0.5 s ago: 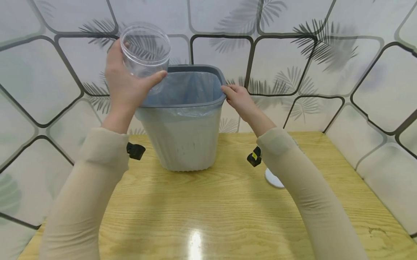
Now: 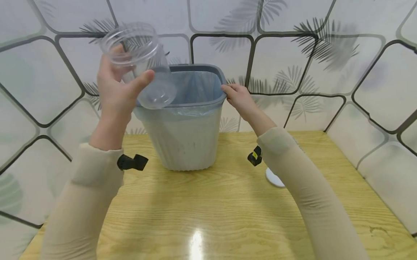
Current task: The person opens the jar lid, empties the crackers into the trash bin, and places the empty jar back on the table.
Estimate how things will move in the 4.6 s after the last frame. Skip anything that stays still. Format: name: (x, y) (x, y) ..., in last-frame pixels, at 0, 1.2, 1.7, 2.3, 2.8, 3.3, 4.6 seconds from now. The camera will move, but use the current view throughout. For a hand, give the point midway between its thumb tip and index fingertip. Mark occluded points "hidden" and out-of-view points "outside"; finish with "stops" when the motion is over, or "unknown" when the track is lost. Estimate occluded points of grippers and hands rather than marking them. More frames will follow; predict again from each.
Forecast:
clear plastic jar: (142, 65) (167, 121) (182, 144) (193, 159) (198, 165) (205, 164) (235, 168)
left hand: (140, 58) (166, 116) (181, 141) (192, 156) (197, 162) (204, 162) (232, 165)
right hand: (222, 86) (222, 86) (222, 86) (222, 86) (222, 87) (226, 89) (252, 113)

